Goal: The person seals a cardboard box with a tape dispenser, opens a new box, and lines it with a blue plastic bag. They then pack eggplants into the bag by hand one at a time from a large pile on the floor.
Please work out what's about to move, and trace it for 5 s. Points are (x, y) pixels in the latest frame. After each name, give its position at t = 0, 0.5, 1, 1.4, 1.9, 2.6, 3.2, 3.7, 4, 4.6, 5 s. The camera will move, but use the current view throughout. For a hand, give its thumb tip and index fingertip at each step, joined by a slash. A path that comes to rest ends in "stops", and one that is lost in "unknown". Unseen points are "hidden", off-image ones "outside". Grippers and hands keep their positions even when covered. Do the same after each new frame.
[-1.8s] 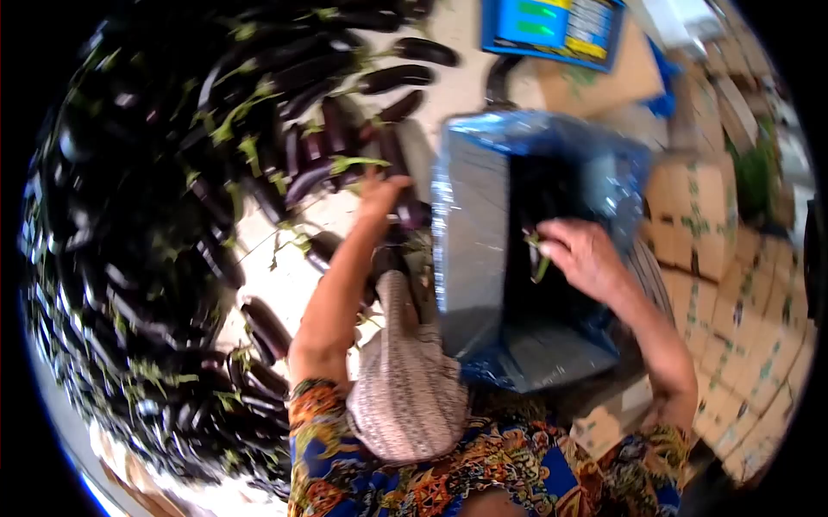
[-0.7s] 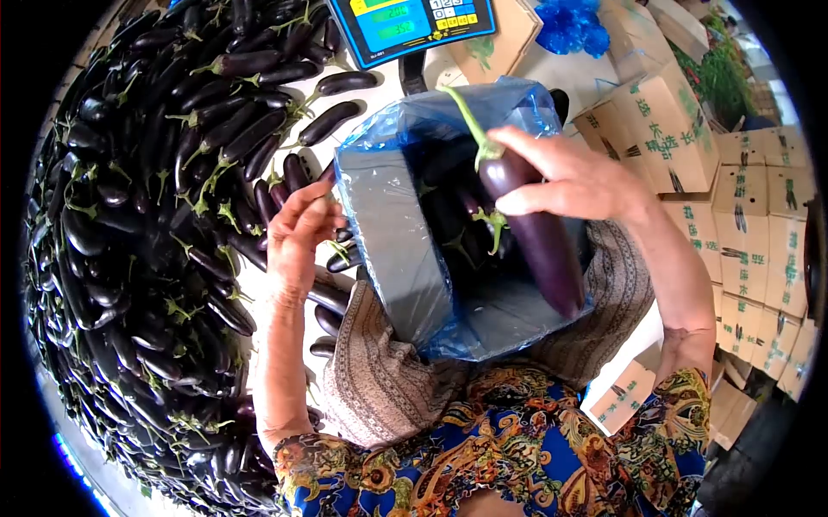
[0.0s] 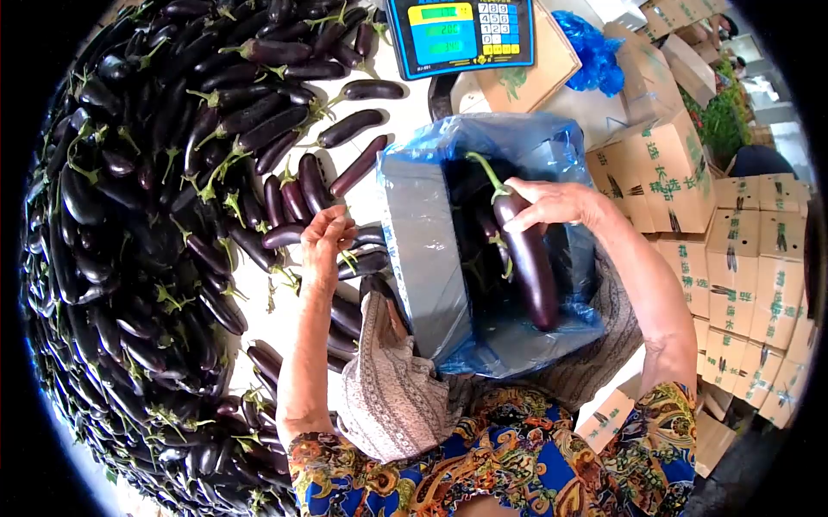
glossy purple eggplant with long stem: (314, 185) (314, 185) (314, 185) (314, 185) (314, 185) (314, 185) (324, 200) (247, 204) (524, 245) (484, 255) (505, 258)
left hand: (340, 217)/(345, 210) (324, 231)/(319, 223) (423, 196)/(437, 167) (510, 177)/(511, 171) (507, 174)/(500, 172) (317, 191)/(329, 173) (332, 233)/(339, 220) (179, 202)/(200, 139) (529, 241)/(511, 204) (494, 223)/(469, 215) (509, 250)/(490, 237)
right hand: (508, 237)/(504, 206) (515, 222)/(518, 175) (527, 240)/(526, 187) (534, 236)/(536, 184) (525, 218)/(523, 186) (515, 233)/(515, 184) (534, 255)/(521, 189) (533, 256)/(524, 191) (529, 233)/(523, 189) (527, 233)/(518, 192) (506, 232)/(495, 206)

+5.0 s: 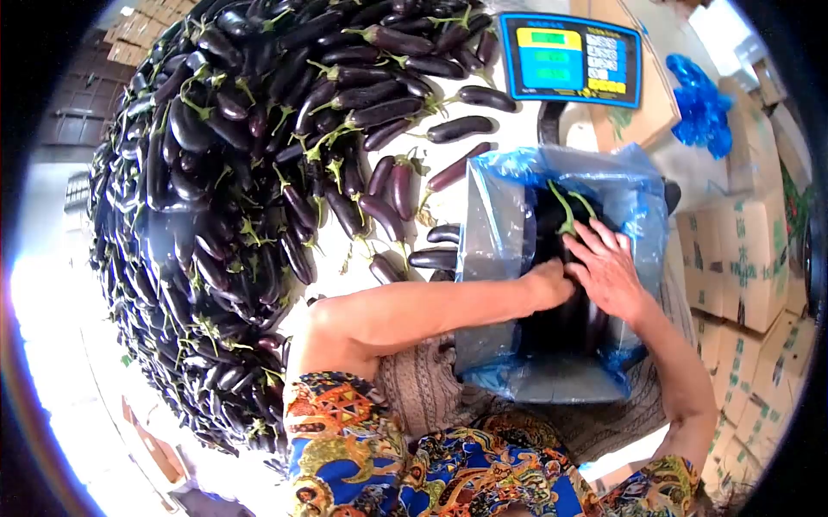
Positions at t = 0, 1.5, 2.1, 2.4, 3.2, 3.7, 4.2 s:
thick dark eggplant with pale stem: hidden (501, 241) (574, 307) (556, 294) (564, 282) (556, 286) (571, 285)
left hand: (573, 285)/(561, 267) (493, 177)/(490, 157) (596, 271)/(583, 250) (570, 254)/(575, 233) (580, 280)/(600, 252) (575, 291)/(592, 270) (579, 248)/(594, 221)
right hand: (574, 267)/(571, 238) (573, 279)/(574, 238) (577, 272)/(569, 236) (572, 277)/(570, 238) (659, 245)/(668, 221) (658, 245)/(666, 219) (649, 245)/(654, 224)

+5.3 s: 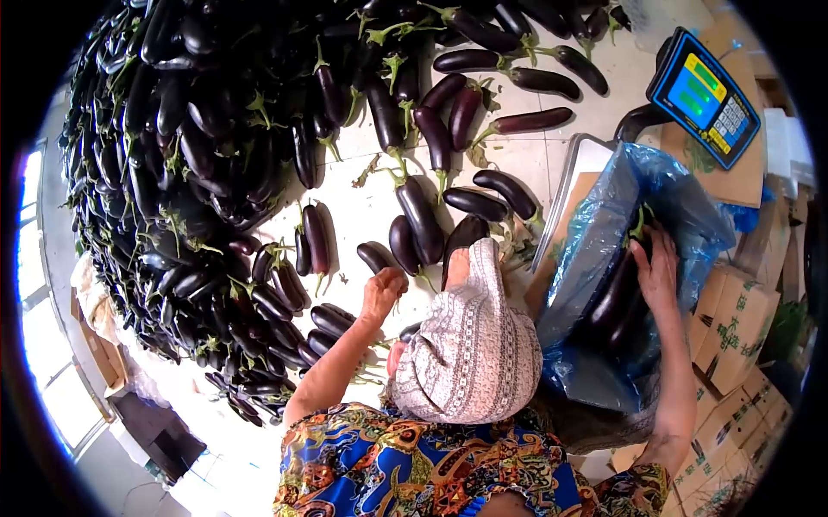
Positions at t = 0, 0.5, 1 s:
left hand: (398, 278)/(403, 274) (415, 219)/(418, 212) (420, 255)/(423, 250)

